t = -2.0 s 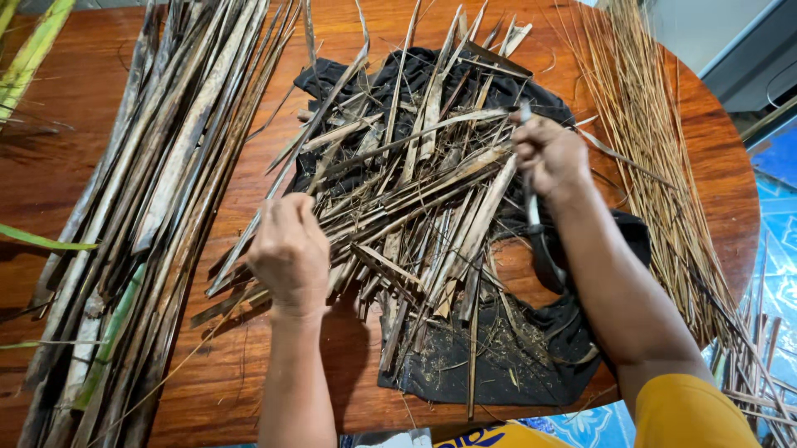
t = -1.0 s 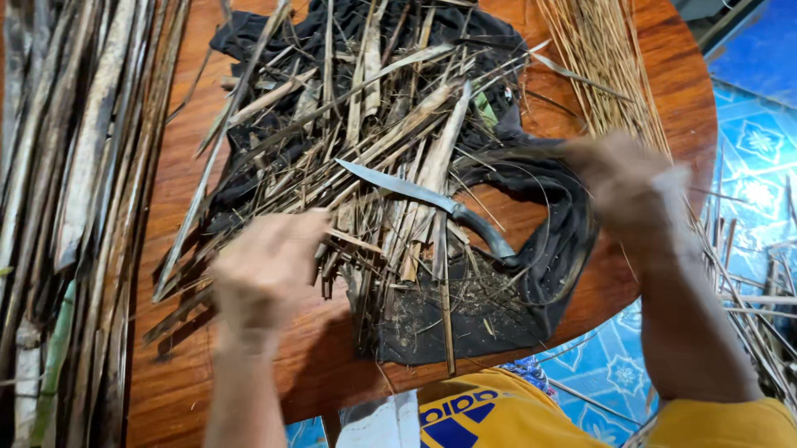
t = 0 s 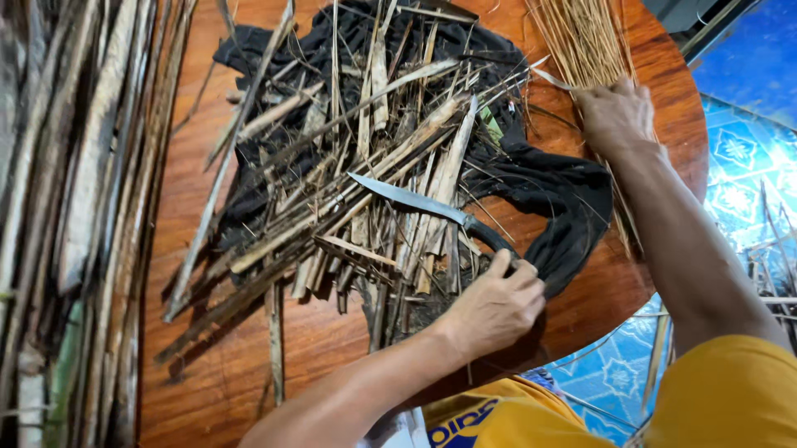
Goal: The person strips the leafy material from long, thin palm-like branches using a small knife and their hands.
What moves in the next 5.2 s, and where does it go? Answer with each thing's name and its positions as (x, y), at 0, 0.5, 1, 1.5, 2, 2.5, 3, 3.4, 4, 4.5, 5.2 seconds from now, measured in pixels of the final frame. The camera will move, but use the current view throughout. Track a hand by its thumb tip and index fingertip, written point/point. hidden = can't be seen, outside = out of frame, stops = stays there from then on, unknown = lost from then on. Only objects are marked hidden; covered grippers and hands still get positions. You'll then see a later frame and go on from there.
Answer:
small knife with dark handle: (446, 212) (446, 212) (446, 212) (446, 212) (446, 212) (381, 192) (390, 209) (412, 201) (419, 237) (423, 164) (380, 163)
black cloth: (423, 199) (398, 196) (384, 202) (390, 206) (383, 188) (376, 190) (376, 190) (388, 182) (373, 207) (375, 216) (360, 209)
pile of dry leaf scraps: (361, 168) (361, 168) (350, 162) (349, 180) (343, 165) (326, 162) (329, 171) (340, 164) (335, 183) (336, 188) (328, 185)
bundle of thin stripped midribs: (598, 81) (612, 123) stops
left hand: (532, 308)/(531, 294) (424, 278)/(429, 274) (393, 324)/(403, 288) (411, 356)/(380, 298) (371, 335)/(340, 305) (143, 316)/(138, 308) (233, 292)/(198, 270) (389, 315)/(382, 297) (249, 336)/(243, 318) (437, 325)/(452, 308) (373, 346)/(363, 325)
right hand: (583, 134)/(573, 102) (541, 153)/(544, 148) (449, 180)/(444, 162) (444, 333)/(440, 304) (465, 278)/(455, 271) (398, 198)/(390, 179) (415, 210)/(400, 192) (438, 212)/(425, 188) (430, 245)/(408, 212) (433, 169)/(419, 152) (409, 144)/(388, 140)

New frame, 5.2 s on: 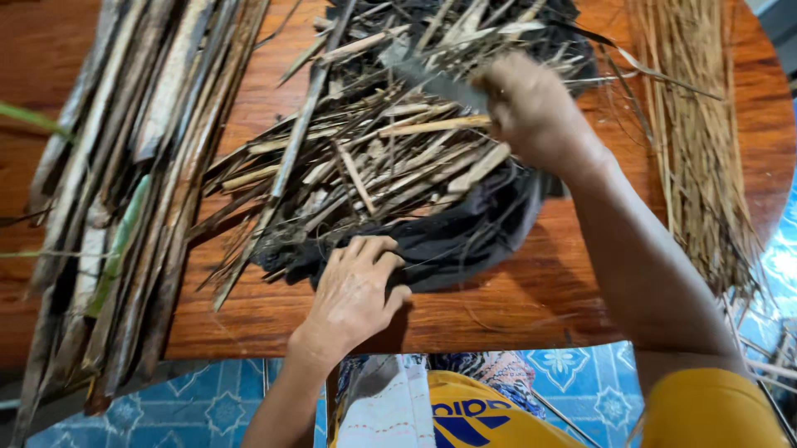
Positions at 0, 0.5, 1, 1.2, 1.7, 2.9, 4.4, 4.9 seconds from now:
small knife with dark handle: (473, 97) (473, 180) (423, 149) (434, 143) (475, 136) (449, 165) (583, 151) (619, 143)
long brown palm leaflet: hidden (191, 181) (175, 174) (169, 122) (463, 65) (497, 63) (490, 126) (407, 102)
left hand: (406, 287)/(400, 265) (185, 226)/(161, 215) (158, 236)/(142, 230) (176, 203)/(159, 199) (395, 125)/(403, 141) (415, 152)/(427, 163) (298, 143)/(303, 148) (152, 135)/(174, 127)
right hand: (495, 95)/(475, 87) (501, 193)/(459, 170) (444, 165)/(415, 135) (444, 152)/(427, 140) (472, 149)/(457, 116) (445, 175)/(421, 136) (595, 96)/(599, 84) (651, 96)/(658, 86)

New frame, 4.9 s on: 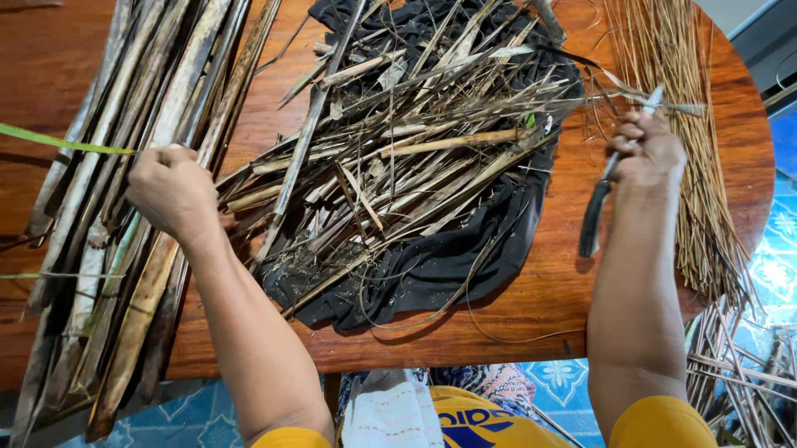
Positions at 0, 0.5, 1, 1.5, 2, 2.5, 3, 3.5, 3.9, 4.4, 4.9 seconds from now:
small knife with dark handle: (615, 162) (568, 147) (476, 195) (509, 176) (467, 202) (563, 171) (488, 184) (471, 191) (538, 174) (546, 171) (468, 200)
long brown palm leaflet: (411, 124) (411, 123) (449, 165) (462, 157) (458, 164) (479, 162) (451, 174) (447, 170) (464, 145) (461, 138) (436, 162)
left hand: (162, 159)/(184, 150) (271, 131)/(288, 139) (419, 172)/(419, 180) (429, 184)/(427, 193) (424, 188)/(433, 197) (417, 197)/(426, 206) (409, 191)/(417, 199) (420, 180)/(422, 192) (416, 182)/(412, 193) (408, 172)/(402, 180) (419, 173)/(420, 171)
right hand: (643, 117)/(649, 108) (533, 112)/(527, 82) (456, 181)/(441, 157) (497, 147)/(487, 127) (456, 189)/(436, 163) (550, 123)/(545, 104) (473, 157)/(456, 139) (453, 177)/(441, 157) (521, 122)/(510, 100) (533, 113)/(526, 98) (452, 182)/(439, 158)

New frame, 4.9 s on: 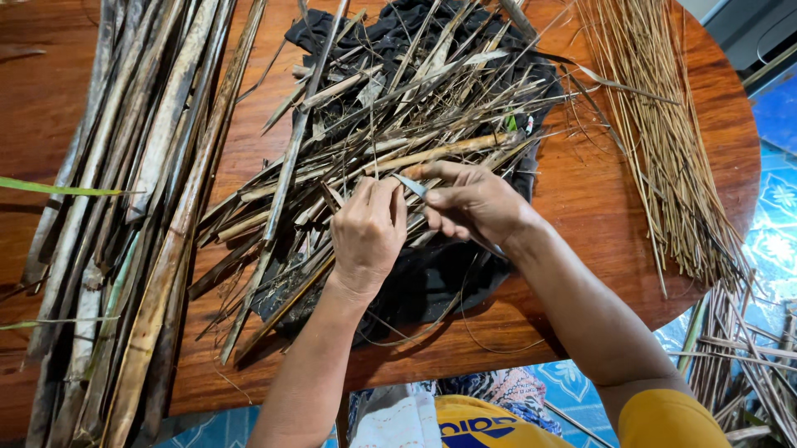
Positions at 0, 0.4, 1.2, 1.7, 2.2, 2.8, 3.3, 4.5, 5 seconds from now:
small knife with dark handle: (448, 212) (502, 184) (514, 183) (455, 202) (514, 178) (474, 188) (460, 201) (449, 201) (472, 198)
long brown palm leaflet: (413, 177) (434, 162) (436, 160) (409, 177) (430, 162) (415, 175) (413, 181) (403, 185) (399, 191)
left hand: (398, 188)/(399, 187) (405, 191)/(406, 189) (405, 191)/(400, 190) (389, 189)/(383, 190) (393, 191)/(395, 202) (390, 193)/(397, 204) (402, 194)/(405, 201) (393, 202)/(392, 199) (383, 217)/(388, 204)
right hand: (431, 195)/(417, 172) (481, 141)/(470, 117) (488, 139)/(476, 121) (440, 187)/(425, 163) (491, 133)/(484, 115) (456, 162)/(443, 143) (448, 175)/(438, 162) (439, 183)/(427, 164) (456, 163)/(452, 150)

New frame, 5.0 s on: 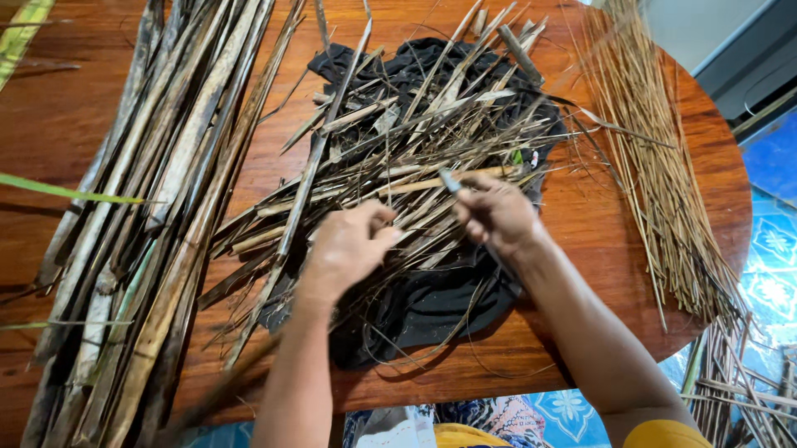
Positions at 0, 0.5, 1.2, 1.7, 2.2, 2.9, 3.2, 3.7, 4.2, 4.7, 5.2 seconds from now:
small knife with dark handle: (479, 224) (506, 214) (452, 235) (479, 222) (525, 215) (518, 216) (533, 217) (487, 221) (475, 223) (506, 210) (545, 207)
long brown palm leaflet: (411, 214) (430, 197) (409, 213) (421, 205) (424, 195) (410, 196) (375, 183) (382, 182) (425, 196) (444, 189) (425, 178)
left hand: (394, 238)/(399, 226) (410, 220)/(408, 222) (398, 214)/(405, 215) (408, 217)/(413, 223) (377, 226)/(382, 225) (379, 215)/(382, 216) (275, 207)/(282, 210) (342, 187)/(348, 194) (414, 205)/(412, 216) (425, 218)/(425, 230) (373, 201)/(372, 210)
right hand: (466, 190)/(463, 178) (487, 173)/(483, 162) (433, 220)/(417, 197) (462, 191)/(453, 174) (510, 160)/(506, 143) (500, 166)/(494, 147) (524, 154)/(520, 139) (466, 189)/(462, 168) (456, 194)/(446, 172) (488, 169)/(481, 151) (541, 147)/(537, 125)

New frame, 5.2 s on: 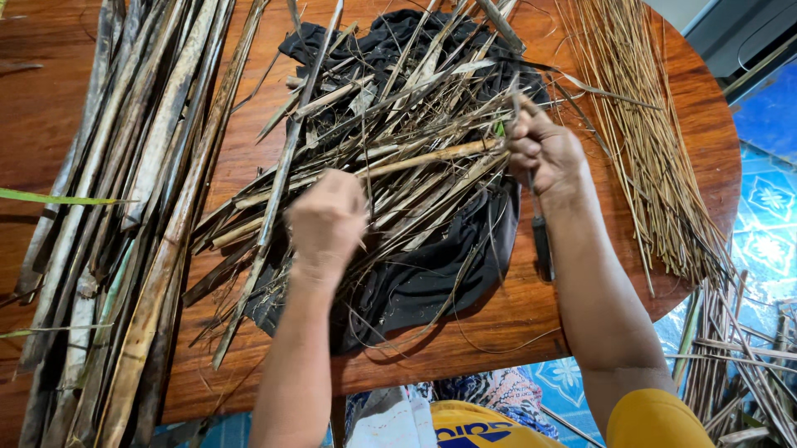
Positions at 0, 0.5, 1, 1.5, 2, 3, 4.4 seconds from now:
small knife with dark handle: (529, 180) (473, 196) (449, 206) (497, 198) (527, 184) (459, 201) (554, 178)
long brown palm leaflet: (405, 159) (380, 173) (400, 185) (426, 181) (394, 171) (414, 189) (351, 157)
left hand: (352, 187)/(352, 195) (345, 184)/(350, 188) (389, 199)/(391, 206) (415, 212)/(413, 220) (336, 213)/(337, 215) (411, 207)/(411, 206) (202, 198)/(206, 195)
right hand: (522, 118)/(517, 96) (451, 160)/(442, 143) (430, 176)/(419, 156) (479, 139)/(469, 117) (522, 113)/(512, 94) (444, 166)/(429, 155) (541, 104)/(537, 91)

